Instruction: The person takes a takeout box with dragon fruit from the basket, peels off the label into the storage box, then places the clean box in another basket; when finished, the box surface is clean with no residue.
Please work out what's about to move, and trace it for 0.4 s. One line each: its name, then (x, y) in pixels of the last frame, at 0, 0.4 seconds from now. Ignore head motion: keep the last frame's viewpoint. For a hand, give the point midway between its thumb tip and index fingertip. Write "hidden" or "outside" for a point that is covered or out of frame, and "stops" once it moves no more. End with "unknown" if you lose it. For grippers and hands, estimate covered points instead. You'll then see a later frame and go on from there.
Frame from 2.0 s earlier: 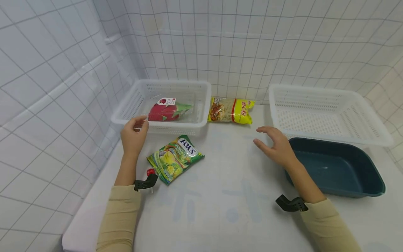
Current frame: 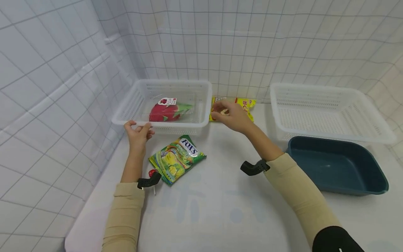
right hand: (206, 111) (198, 96)

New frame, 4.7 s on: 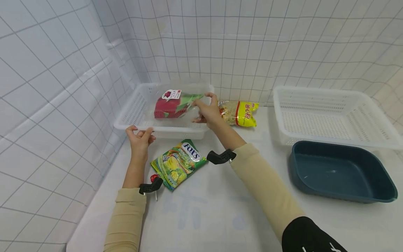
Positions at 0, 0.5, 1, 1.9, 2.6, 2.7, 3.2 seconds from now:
clear plastic takeout box with dragon fruit: (178, 104) (181, 100) (188, 95) (213, 93) (230, 95) (233, 95) (244, 97)
white and red dragon fruit label sticker: (171, 94) (178, 89) (186, 85) (211, 82) (229, 84) (232, 84) (244, 86)
right hand: (192, 98) (200, 95) (210, 93) (238, 92) (256, 95) (259, 96) (272, 99)

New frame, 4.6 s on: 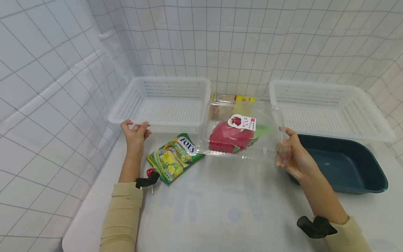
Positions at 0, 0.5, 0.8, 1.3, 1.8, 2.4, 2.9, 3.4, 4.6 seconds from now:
clear plastic takeout box with dragon fruit: (239, 131) (238, 143) (240, 151) (237, 159) stops
white and red dragon fruit label sticker: (242, 122) (241, 134) (242, 143) (239, 151) stops
left hand: (133, 122) (133, 122) (133, 122) (133, 122) (133, 122) (133, 122) (137, 121) (149, 123) (199, 151)
right hand: (273, 135) (272, 147) (272, 156) (268, 164) (268, 165) (267, 164) (266, 164) (268, 166) (274, 164)

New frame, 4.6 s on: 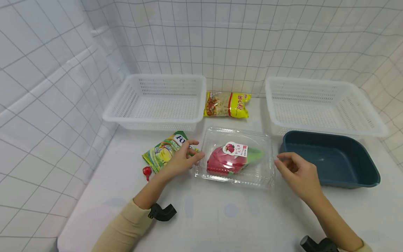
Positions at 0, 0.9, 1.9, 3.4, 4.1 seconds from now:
white and red dragon fruit label sticker: (235, 149) (235, 149) (232, 149) (233, 146) (241, 142)
right hand: (269, 161) (241, 147) (238, 149) (237, 141) (246, 136)

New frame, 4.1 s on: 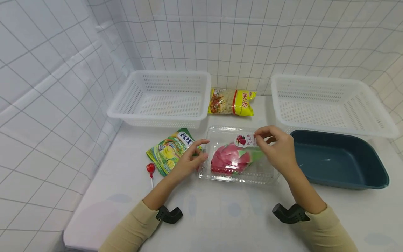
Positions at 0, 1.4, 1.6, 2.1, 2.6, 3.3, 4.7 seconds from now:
white and red dragon fruit label sticker: (246, 141) (289, 143) (293, 144) (303, 147) (306, 151) (305, 161) (302, 164)
right hand: (250, 135) (296, 138) (301, 140) (312, 143) (313, 146) (306, 153) (316, 146)

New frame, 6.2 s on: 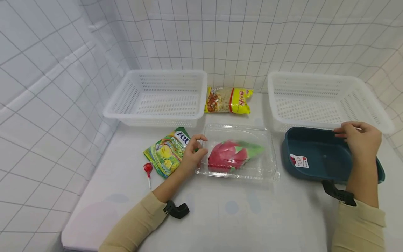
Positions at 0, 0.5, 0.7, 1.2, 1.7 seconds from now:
clear plastic takeout box with dragon fruit: (237, 153) (237, 151) (237, 149) (243, 135) (255, 117)
left hand: (200, 145) (199, 144) (200, 142) (201, 127) (210, 110)

